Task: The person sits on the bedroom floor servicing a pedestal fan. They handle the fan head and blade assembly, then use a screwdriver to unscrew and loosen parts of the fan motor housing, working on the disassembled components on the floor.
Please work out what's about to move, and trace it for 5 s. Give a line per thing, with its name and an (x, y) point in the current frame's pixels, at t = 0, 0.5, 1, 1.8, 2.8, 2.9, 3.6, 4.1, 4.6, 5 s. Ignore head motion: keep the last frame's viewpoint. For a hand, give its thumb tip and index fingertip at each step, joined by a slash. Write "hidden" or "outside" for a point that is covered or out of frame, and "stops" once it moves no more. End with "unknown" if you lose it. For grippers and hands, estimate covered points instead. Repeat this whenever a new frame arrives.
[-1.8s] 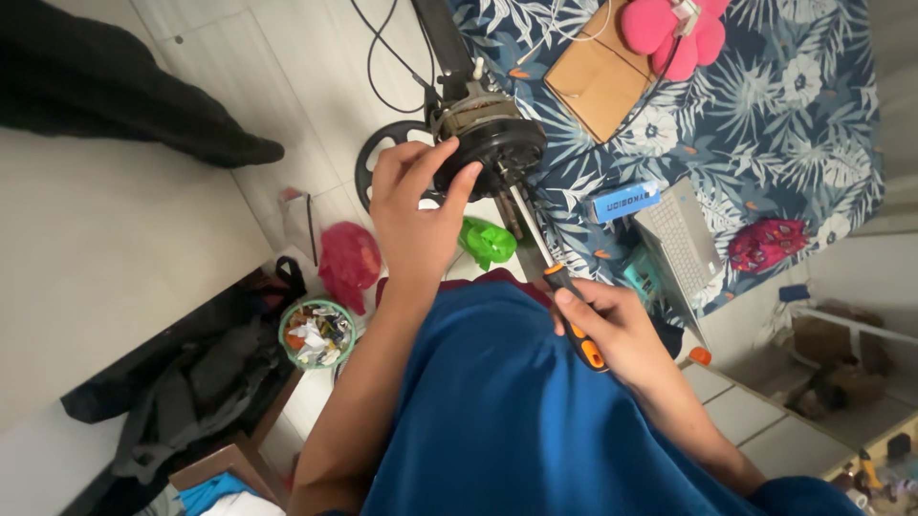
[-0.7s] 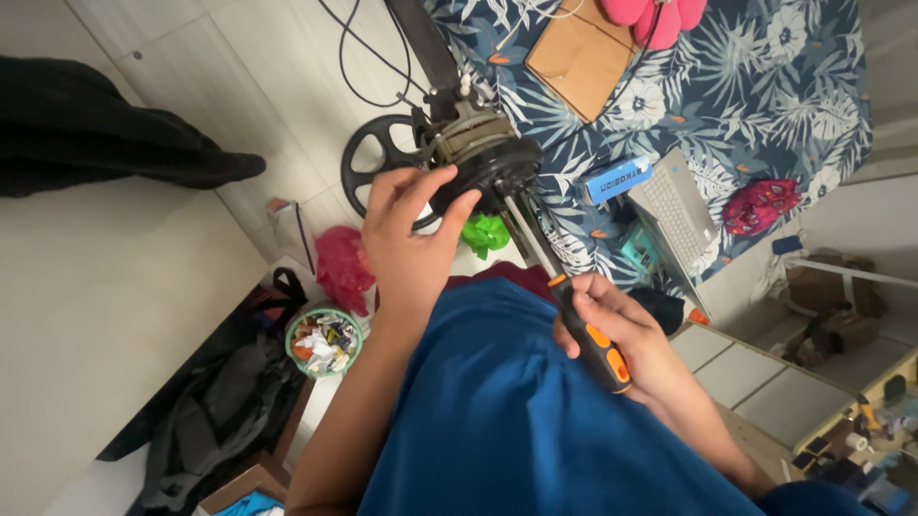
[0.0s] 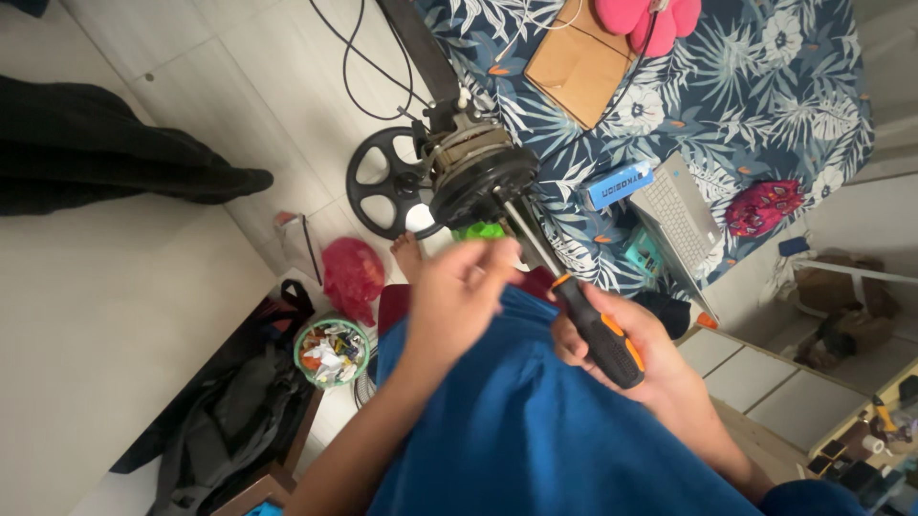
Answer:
black and orange screwdriver: (577, 305) (564, 306) (560, 306) (559, 299) (547, 299) (547, 292) (545, 284) (557, 305) stops
left hand: (509, 245)/(508, 258) (534, 250)/(544, 260) (534, 247)/(537, 263) (529, 240)/(536, 252) (547, 256)/(556, 253) (535, 256)/(553, 252) (548, 292)/(556, 270) (552, 272)/(552, 278) (542, 270)/(541, 276) (548, 280)/(550, 275)
right hand: (596, 285)/(560, 305) (592, 278)/(548, 290) (632, 312)/(611, 285) (584, 361)/(581, 336) (593, 344)/(591, 346) (590, 328)/(583, 353) (578, 329)/(573, 343) (578, 367)/(597, 347) (574, 387)/(599, 342) (592, 367)/(599, 336)

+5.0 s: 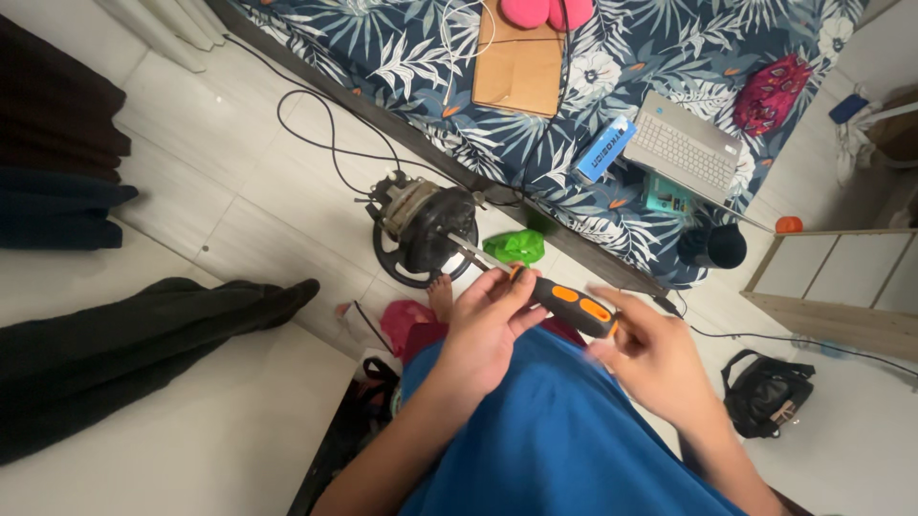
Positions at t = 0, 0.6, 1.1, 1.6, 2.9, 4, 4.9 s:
black and orange screwdriver: (541, 290) (543, 295) (537, 292) (533, 297) (566, 314) (536, 303) (539, 301)
left hand: (521, 276)/(524, 271) (520, 280)/(522, 271) (524, 286)/(520, 265) (522, 286)/(518, 273) (564, 316)/(562, 299) (436, 254)/(421, 223) (435, 256)/(420, 225)
right hand: (596, 333)/(594, 302) (584, 357)/(603, 293) (587, 334)/(600, 324) (572, 357)/(587, 304) (627, 347)/(609, 334) (562, 332)/(551, 297) (553, 318)/(546, 295)

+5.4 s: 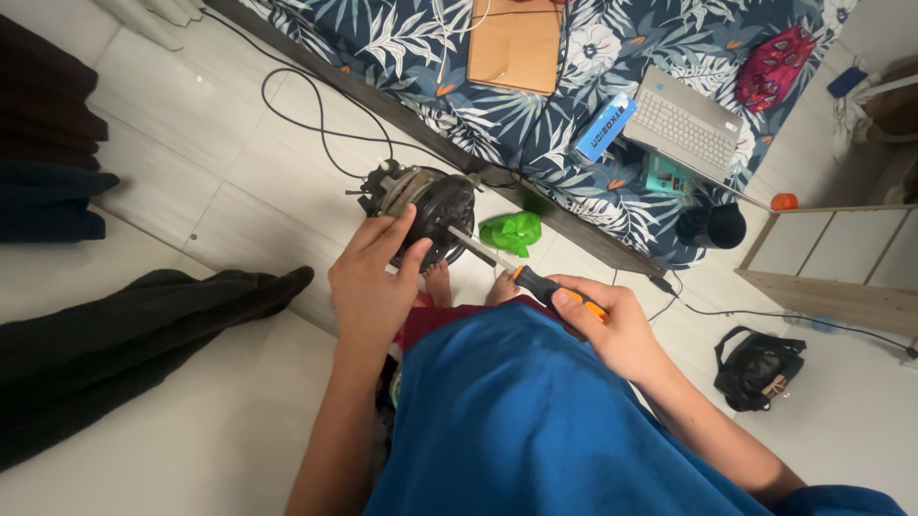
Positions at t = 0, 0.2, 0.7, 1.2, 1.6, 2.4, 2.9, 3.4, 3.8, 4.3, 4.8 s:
black and orange screwdriver: (538, 284) (539, 282) (541, 282) (611, 259) (572, 307) (558, 347) (559, 301) (543, 302) (551, 323) (571, 338) (567, 331)
left hand: (428, 241)/(411, 208) (427, 241)/(411, 208) (430, 240)/(415, 206) (432, 239)/(416, 204) (572, 293)/(562, 264) (580, 321)/(574, 328) (571, 289)/(567, 304) (555, 287)/(548, 309) (562, 288)/(574, 328) (577, 284)/(594, 337) (566, 274)/(591, 326)
right hand: (560, 297)/(545, 291) (569, 284)/(549, 301) (573, 293)/(551, 293) (660, 281)/(611, 266) (613, 340)/(579, 290) (600, 214)/(594, 237) (611, 225)/(591, 214) (590, 227)/(577, 222) (601, 224)/(586, 232) (624, 223)/(605, 233) (609, 214)/(584, 225)

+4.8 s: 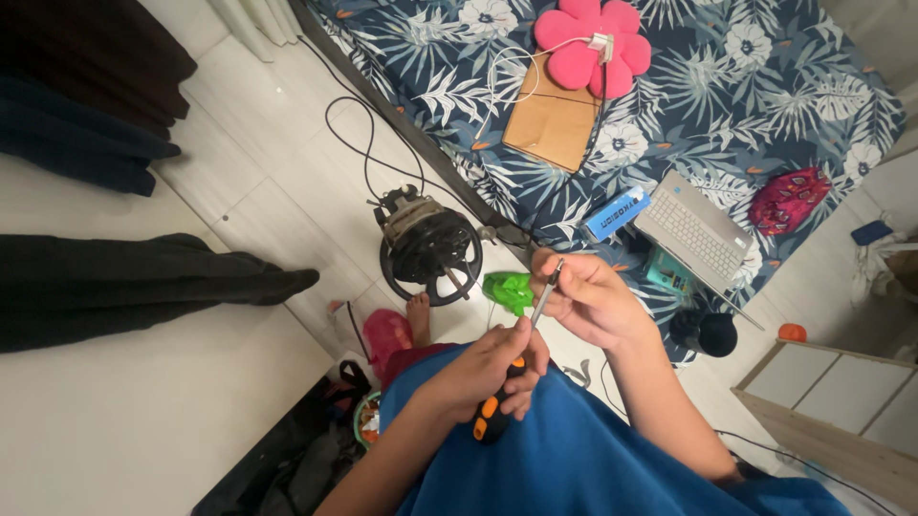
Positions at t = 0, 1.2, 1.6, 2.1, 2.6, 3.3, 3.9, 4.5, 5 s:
black and orange screwdriver: (514, 370) (543, 329) (544, 333) (527, 328) (523, 325) (520, 323) (526, 322) stops
left hand: (525, 317)/(537, 371) (529, 299)/(550, 301) (447, 296)/(443, 286) (437, 242)/(430, 223) stops
right hand: (571, 272)/(547, 277) (551, 372)/(560, 323) (558, 362)/(553, 331) (540, 356)/(535, 326) (538, 351)/(532, 323) (535, 350)/(531, 321) (541, 352)/(537, 322) stops

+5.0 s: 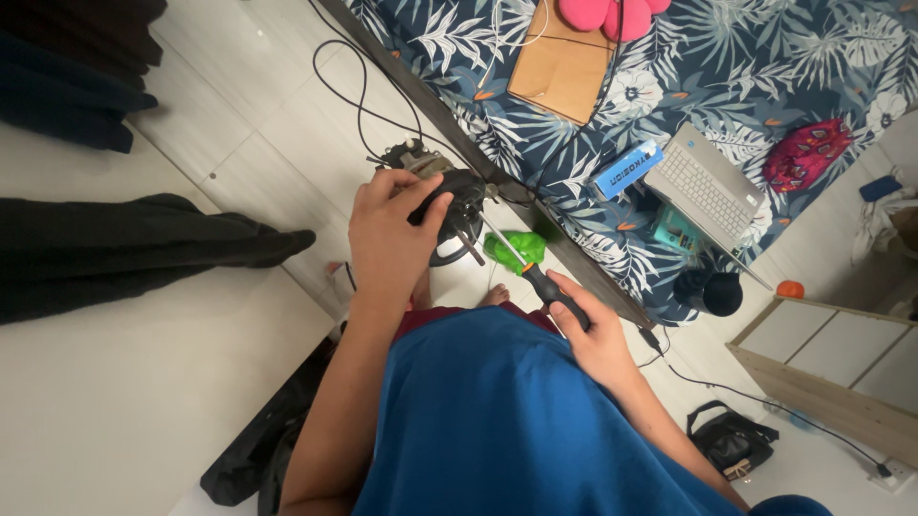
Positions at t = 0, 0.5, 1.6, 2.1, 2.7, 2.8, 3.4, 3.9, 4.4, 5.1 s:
left hand: (447, 198)/(438, 177) (455, 207)/(442, 175) (462, 202)/(461, 135) (455, 209)/(455, 146) (455, 209)/(454, 171) (456, 208)/(454, 171) (454, 205)/(453, 173) (453, 203)/(452, 173) (453, 202)/(453, 171) (396, 211)/(393, 206)
right hand: (553, 308)/(552, 276) (556, 309)/(549, 280) (552, 311)/(546, 281) (549, 313)/(541, 283) (549, 314)/(547, 282) (547, 315)/(546, 282) (554, 321)/(555, 285) (553, 317)/(552, 282) (570, 295)/(541, 288) (565, 303)/(549, 306)

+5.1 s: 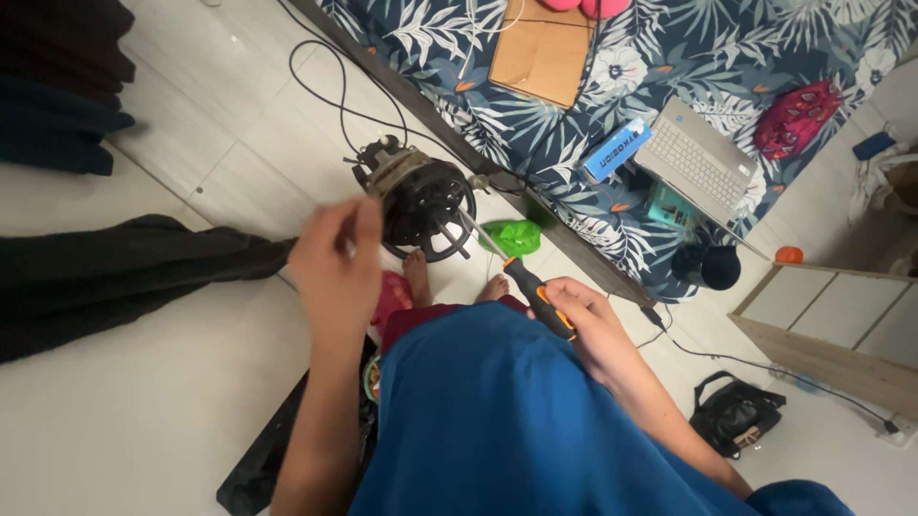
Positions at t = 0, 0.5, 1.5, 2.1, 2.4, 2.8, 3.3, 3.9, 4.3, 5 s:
black and orange screwdriver: (522, 277) (526, 268) (509, 255) (505, 252) (509, 254) (507, 251) (512, 260) (480, 265) (495, 263) (489, 266)
left hand: (373, 210)/(371, 205) (482, 275)/(496, 267) (484, 226)/(493, 216) (488, 249)/(503, 228) (485, 240)/(500, 233) (486, 251)/(497, 230) (492, 248)/(504, 233) (467, 261)/(476, 239) stops
right hand: (556, 290)/(540, 294) (558, 265)/(538, 286) (540, 317)/(548, 271) (556, 278)/(536, 309) (556, 307)/(555, 278) (547, 302)/(550, 290) (560, 305)/(555, 300) (513, 314)/(514, 326) (519, 321)/(539, 283) (521, 319)/(530, 308)

